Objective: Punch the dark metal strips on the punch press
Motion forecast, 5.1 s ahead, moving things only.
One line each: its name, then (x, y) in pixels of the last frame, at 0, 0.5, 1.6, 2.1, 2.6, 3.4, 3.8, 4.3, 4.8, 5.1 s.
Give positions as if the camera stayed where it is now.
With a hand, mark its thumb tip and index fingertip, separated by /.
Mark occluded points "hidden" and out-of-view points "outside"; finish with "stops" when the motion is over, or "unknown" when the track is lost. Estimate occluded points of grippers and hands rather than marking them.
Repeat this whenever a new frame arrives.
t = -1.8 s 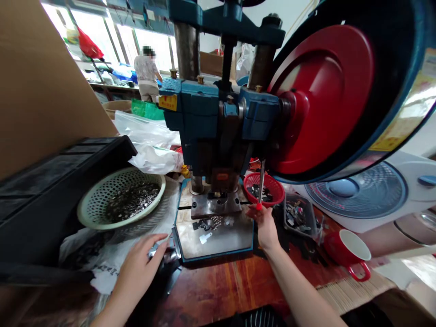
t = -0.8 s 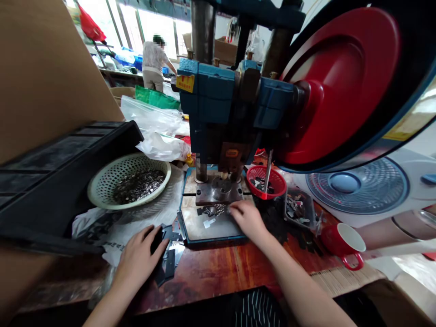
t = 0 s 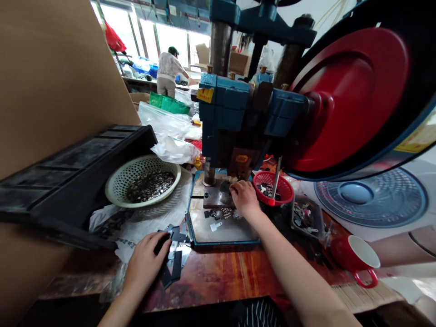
dark metal strip: hidden hidden hidden hidden (163, 241) (201, 256) (215, 256) (251, 254) (278, 230) hidden
dark metal strip: hidden hidden hidden hidden hidden hidden (149, 304) (148, 293) (146, 300) (151, 297)
left hand: (170, 240)/(168, 233) (156, 255)/(149, 242) (167, 258)/(158, 235) (163, 264)/(157, 242) (160, 263)/(156, 242) (195, 266)/(196, 258) (210, 269)/(211, 261) (139, 300)/(136, 289) (145, 304)/(140, 297) (153, 296)/(152, 289)
right hand: (233, 189)/(231, 190) (239, 205)/(233, 199) (191, 283)/(183, 283) (169, 245)/(170, 242) (168, 232)/(173, 234) (213, 247)/(209, 255) (217, 261)/(217, 262) (257, 258)/(253, 260) (279, 232)/(278, 222) (244, 254)/(238, 250)

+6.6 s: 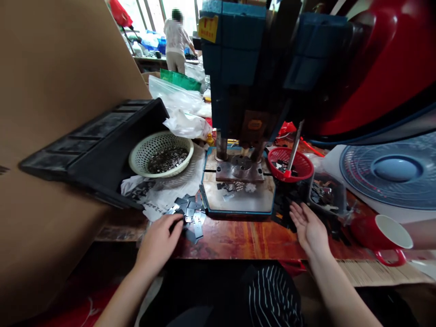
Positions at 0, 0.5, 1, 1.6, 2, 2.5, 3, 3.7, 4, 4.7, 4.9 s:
dark metal strip: hidden hidden (216, 222) (235, 216) (245, 204) stops
dark metal strip: hidden hidden hidden hidden hidden (234, 228) (243, 218) (255, 198) stops
dark metal strip: hidden hidden hidden hidden hidden hidden (230, 230) (233, 228) (234, 230) (237, 228) (248, 205)
dark metal strip: hidden (178, 218) (213, 228) (218, 225) (220, 228) (229, 232) (228, 236) (232, 237) stops
left hand: (183, 224)/(183, 218) (179, 221)/(177, 216) (217, 222)/(217, 214) (225, 223)/(222, 216) (225, 225)/(221, 217) (235, 227)/(232, 219) (234, 228)/(232, 222) (236, 226)/(234, 220) (233, 227)/(233, 220) (228, 225)/(233, 219) (226, 223)/(233, 220)
right hand: (302, 207)/(299, 206) (281, 212)/(279, 205) (231, 229)/(226, 223) (241, 221)/(239, 216) (256, 214)/(246, 206) (244, 226)/(238, 224) (249, 216)/(246, 221) (243, 232)/(240, 235) (243, 227)/(240, 233) (242, 225)/(238, 231) (252, 208)/(250, 212)

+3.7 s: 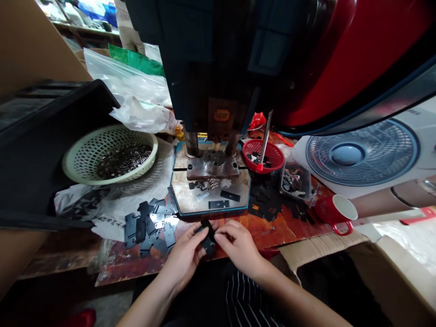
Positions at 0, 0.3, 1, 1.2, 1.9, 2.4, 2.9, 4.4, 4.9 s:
dark metal strip: (208, 231) (210, 233) (212, 230) (224, 203) (225, 197) stops
dark metal strip: (207, 242) (206, 246) (204, 246) (206, 244) (209, 252) (211, 230) (209, 226) (212, 155) (213, 155)
left hand: (211, 229)/(209, 222) (208, 230)/(208, 222) (202, 230)/(208, 221) (200, 228)/(208, 222) (206, 227)/(214, 224) (202, 224)/(207, 218) (205, 225)/(204, 214) (208, 155)/(210, 154) (207, 155)/(212, 152)
right hand: (219, 234)/(215, 237) (219, 228)/(216, 236) (216, 227)/(213, 234) (227, 207)/(226, 211) (213, 246)/(203, 243) (215, 229)/(213, 239) (213, 231)/(210, 230) (219, 156)/(218, 155) (217, 156)/(215, 153)

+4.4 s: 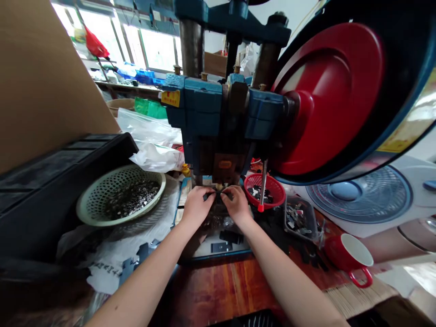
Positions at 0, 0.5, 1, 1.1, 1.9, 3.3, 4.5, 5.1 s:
left hand: (214, 193)/(215, 192) (213, 193)/(217, 189) (213, 194)/(219, 188) (213, 193)/(216, 187) (197, 261)/(201, 244) (202, 200)/(205, 197) (201, 192)/(202, 190) (157, 247)/(157, 237)
right hand: (223, 194)/(223, 193) (222, 193)/(220, 190) (221, 192)/(218, 188) (223, 192)/(222, 188) (252, 238)/(242, 231) (217, 201)/(216, 196) (245, 198)/(237, 196) (250, 200)/(243, 200)

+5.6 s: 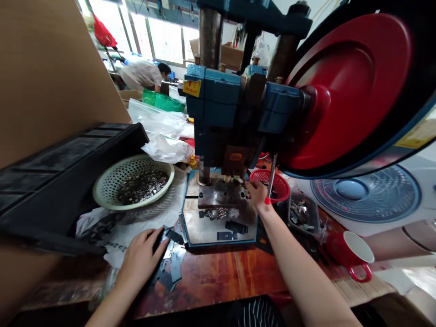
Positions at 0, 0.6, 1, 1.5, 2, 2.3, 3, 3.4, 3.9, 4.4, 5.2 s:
dark metal strip: hidden (160, 236) (156, 235) (180, 221) (206, 221) (211, 222) (205, 229) (210, 231) (217, 214) (224, 184) (222, 187)
left hand: (167, 239)/(163, 228) (167, 233)/(164, 230) (162, 231)/(161, 228) (178, 216)/(177, 208) (202, 217)/(199, 206) (208, 219)/(204, 213) (189, 237)/(193, 230) (200, 236)/(202, 230) (216, 218)/(217, 208) (222, 184)/(223, 183) (213, 189)/(213, 184)
right hand: (246, 181)/(246, 185) (226, 215)/(225, 216) (228, 190)/(225, 189) (226, 196)/(224, 186) (214, 223)/(211, 219) (219, 226)/(213, 228) (206, 249)/(202, 236) (219, 224)/(217, 230) (227, 211)/(225, 206) (230, 185)/(229, 183) (233, 186)/(231, 182)

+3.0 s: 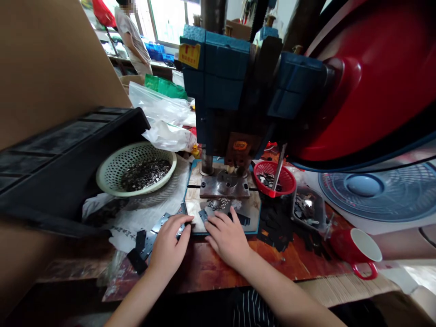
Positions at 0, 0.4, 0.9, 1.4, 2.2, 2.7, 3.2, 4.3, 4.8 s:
dark metal strip: (205, 219) (210, 221) (218, 204) (226, 174) (224, 177) (226, 176) (227, 189) (224, 192) (226, 174)
left hand: (189, 226)/(193, 219) (200, 225)/(202, 219) (216, 209)/(218, 198) (224, 174)/(225, 173) (214, 179)/(215, 174) (222, 176)/(220, 172) (223, 186)/(224, 181) (216, 190)/(216, 187) (223, 174)/(223, 173)
right hand: (206, 238)/(202, 225) (219, 214)/(217, 221) (228, 202)/(226, 197) (232, 175)/(231, 174) (236, 177)/(234, 173) (235, 177)/(233, 175) (236, 184)/(235, 183) (234, 178)/(227, 175) (232, 175)/(230, 174)

